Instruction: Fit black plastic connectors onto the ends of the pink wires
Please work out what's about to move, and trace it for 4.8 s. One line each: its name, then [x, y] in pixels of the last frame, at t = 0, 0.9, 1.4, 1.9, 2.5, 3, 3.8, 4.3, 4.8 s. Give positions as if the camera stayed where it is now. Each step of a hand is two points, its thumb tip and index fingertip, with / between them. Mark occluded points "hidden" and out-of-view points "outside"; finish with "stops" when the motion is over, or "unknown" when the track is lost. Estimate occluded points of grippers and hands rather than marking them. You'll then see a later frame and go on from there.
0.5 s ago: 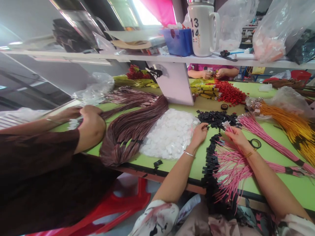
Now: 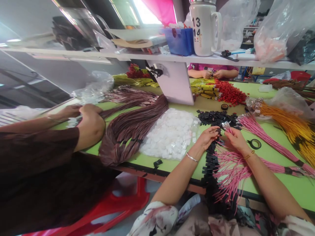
left hand: [150, 135]/[149, 130] [151, 137]/[150, 134] [137, 126]/[138, 123] [138, 131]/[139, 129] [150, 134]/[149, 129] [150, 135]/[149, 131] [151, 138]/[151, 135] [147, 138]/[146, 138] [134, 129]/[138, 129]

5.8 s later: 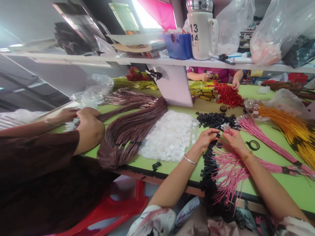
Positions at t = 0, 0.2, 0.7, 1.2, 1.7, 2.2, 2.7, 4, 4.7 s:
black plastic connector: hidden hidden hidden hidden [218, 132] [218, 134] [217, 140] hidden hidden
left hand: [150, 136]/[149, 133] [150, 137]/[150, 135] [146, 141]/[148, 140] [137, 130]/[140, 125] [149, 136]/[149, 132] [149, 139]/[150, 134] [148, 144]/[149, 141] [148, 136]/[148, 130] [147, 138]/[149, 133]

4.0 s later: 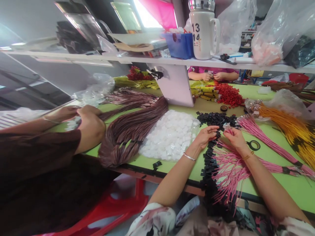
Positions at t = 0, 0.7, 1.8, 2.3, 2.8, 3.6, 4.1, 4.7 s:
left hand: [148, 136]/[149, 130] [147, 138]/[150, 133] [143, 130]/[143, 129] [138, 132]/[141, 129] [148, 135]/[147, 131] [147, 136]/[147, 134] [147, 135]/[147, 136] [149, 137]/[148, 137]
right hand: [154, 134]/[157, 137] [153, 137]/[157, 140] [159, 129]/[162, 132] [153, 134]/[157, 136] [153, 135]/[156, 138] [153, 137]/[156, 139] [152, 142]/[155, 143] [152, 139]/[154, 142]

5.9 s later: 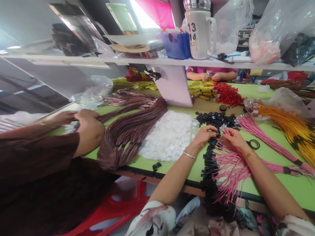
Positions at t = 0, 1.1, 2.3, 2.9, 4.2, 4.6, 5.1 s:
left hand: [147, 136]/[148, 132] [149, 138]/[150, 128] [140, 132]/[141, 127] [137, 133]/[141, 132] [147, 134]/[146, 131] [149, 136]/[147, 133] [150, 138]/[147, 135]

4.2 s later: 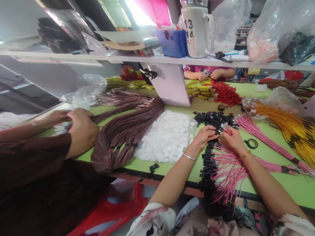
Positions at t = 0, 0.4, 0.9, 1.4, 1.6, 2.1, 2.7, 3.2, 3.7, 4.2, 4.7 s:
left hand: [146, 134]/[145, 131] [147, 136]/[146, 133] [148, 138]/[146, 135] [142, 133]/[145, 132] [141, 135]/[143, 130] [146, 134]/[145, 130] [148, 137]/[149, 131] [149, 137]/[150, 133] [145, 152]/[151, 152] [140, 130]/[141, 129] [140, 133]/[139, 130]
right hand: [153, 134]/[157, 138] [152, 136]/[156, 139] [152, 136]/[156, 139] [154, 132]/[158, 135] [153, 131]/[156, 133] [152, 132]/[155, 136] [153, 133]/[154, 137] [152, 136]/[154, 138] [167, 123]/[165, 126] [153, 131]/[156, 135] [151, 132]/[153, 135]

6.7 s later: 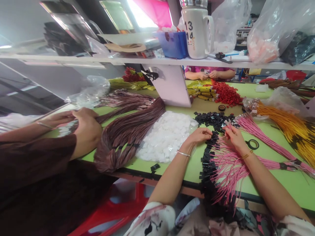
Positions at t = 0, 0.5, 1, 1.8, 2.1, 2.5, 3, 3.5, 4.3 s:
black plastic connector: hidden hidden [214, 128] [217, 131] [217, 132] [218, 133] hidden hidden hidden
left hand: [141, 139]/[143, 136] [138, 129]/[139, 129] [143, 131]/[143, 127] [147, 133]/[147, 130] [148, 133]/[148, 132] [149, 136]/[148, 137] [134, 124]/[139, 122] [145, 133]/[144, 129] [146, 135]/[146, 133]
right hand: [155, 130]/[155, 133] [153, 132]/[156, 137] [152, 133]/[155, 137] [152, 132]/[155, 136] [152, 135]/[156, 138] [152, 135]/[155, 139] [152, 134]/[155, 136] [152, 133]/[154, 136] [152, 137]/[154, 139]

